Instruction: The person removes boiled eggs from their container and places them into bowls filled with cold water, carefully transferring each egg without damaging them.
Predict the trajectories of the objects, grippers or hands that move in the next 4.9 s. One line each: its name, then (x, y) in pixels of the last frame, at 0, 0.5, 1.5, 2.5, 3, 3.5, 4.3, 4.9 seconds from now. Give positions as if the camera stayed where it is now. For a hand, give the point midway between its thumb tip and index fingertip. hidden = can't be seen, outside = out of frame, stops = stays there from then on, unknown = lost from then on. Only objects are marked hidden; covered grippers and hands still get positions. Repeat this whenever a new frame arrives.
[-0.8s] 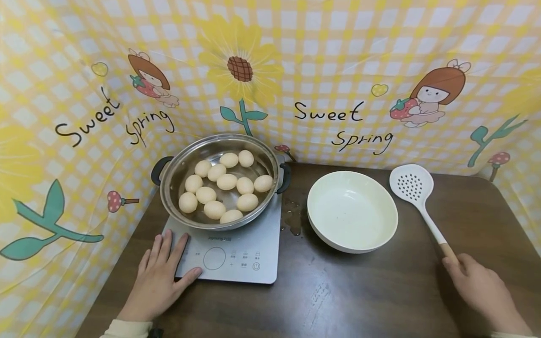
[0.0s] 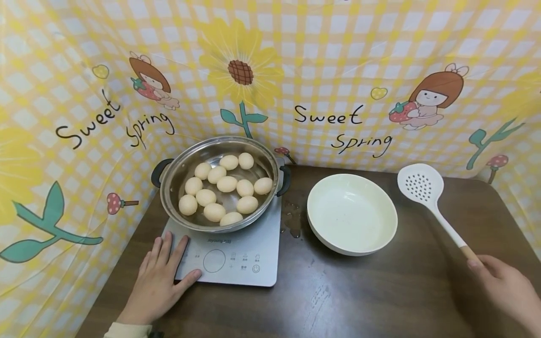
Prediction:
white slotted spoon with wooden handle: (440, 216) (437, 202) (393, 195) (306, 177) (289, 184) (283, 187) (270, 192) (261, 196)
pale boiled egg: (247, 205) (247, 205) (247, 205) (247, 205) (247, 205) (248, 210) (227, 217) (220, 216)
right hand: (459, 256) (468, 248) (431, 238) (357, 214) (334, 204) (333, 193) (313, 187) (306, 192)

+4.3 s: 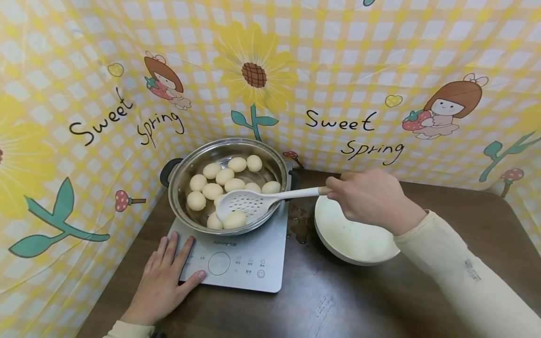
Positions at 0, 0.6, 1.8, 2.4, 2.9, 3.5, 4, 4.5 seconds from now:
white slotted spoon with wooden handle: (279, 196) (270, 200) (287, 188) (347, 189) (389, 206) (394, 205) (402, 192) (398, 197)
pale boiled egg: (234, 220) (227, 218) (268, 182) (324, 182) (368, 195) (365, 203) (334, 233) (334, 233)
right hand: (324, 193) (317, 198) (338, 197) (400, 210) (437, 234) (439, 239) (448, 232) (445, 233)

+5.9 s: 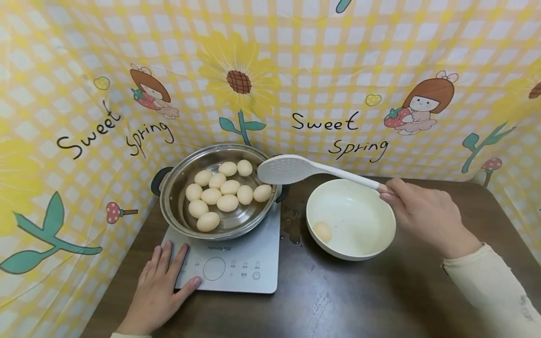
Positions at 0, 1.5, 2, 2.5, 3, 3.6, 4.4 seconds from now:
white slotted spoon with wooden handle: (325, 169) (283, 164) (281, 167) (277, 174) (271, 186) (263, 198) (260, 199)
pale boiled egg: (262, 192) (262, 192) (262, 192) (261, 200) (248, 218) (229, 224) (221, 213)
right hand: (375, 196) (329, 157) (325, 153) (317, 161) (313, 174) (306, 184) (306, 191)

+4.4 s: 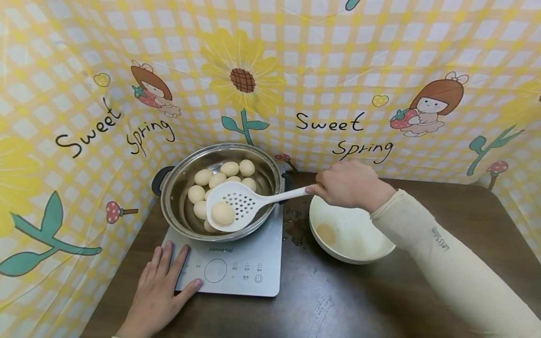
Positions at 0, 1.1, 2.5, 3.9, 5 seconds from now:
white slotted spoon with wooden handle: (264, 200) (290, 187) (373, 207) (382, 189) (362, 184)
pale boiled egg: (223, 214) (268, 189) (359, 202) (352, 218) (352, 218)
right hand: (311, 192) (338, 190) (417, 227) (429, 224) (405, 218)

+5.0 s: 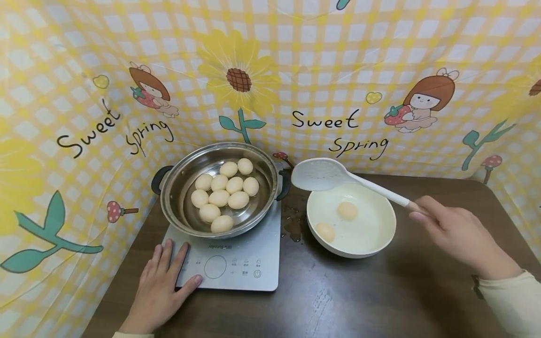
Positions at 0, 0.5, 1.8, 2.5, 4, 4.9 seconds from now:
white slotted spoon with wooden handle: (357, 180) (300, 175) (263, 199) (255, 203) (304, 195) (366, 206)
pale boiled egg: (222, 224) (222, 224) (222, 226) (222, 221) (271, 196) (335, 203)
right hand: (399, 213) (352, 205) (309, 206) (302, 206) (349, 209) (408, 227)

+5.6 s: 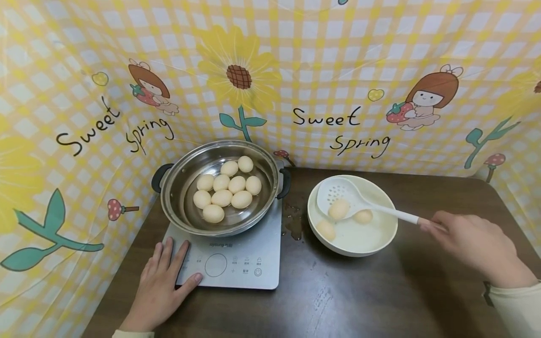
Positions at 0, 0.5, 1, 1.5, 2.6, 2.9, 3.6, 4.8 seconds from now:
white slotted spoon with wooden handle: (370, 206) (373, 200) (378, 191) (383, 187) (290, 168) (278, 175) (272, 178) (262, 198)
pale boiled egg: (339, 209) (338, 209) (347, 224) stops
pale boiled egg: (242, 199) (242, 199) (242, 199) (242, 199) (242, 199) (242, 199) (245, 201) (232, 219)
right hand: (414, 228) (419, 224) (425, 223) (430, 222) (342, 200) (327, 198) (320, 198) (312, 202)

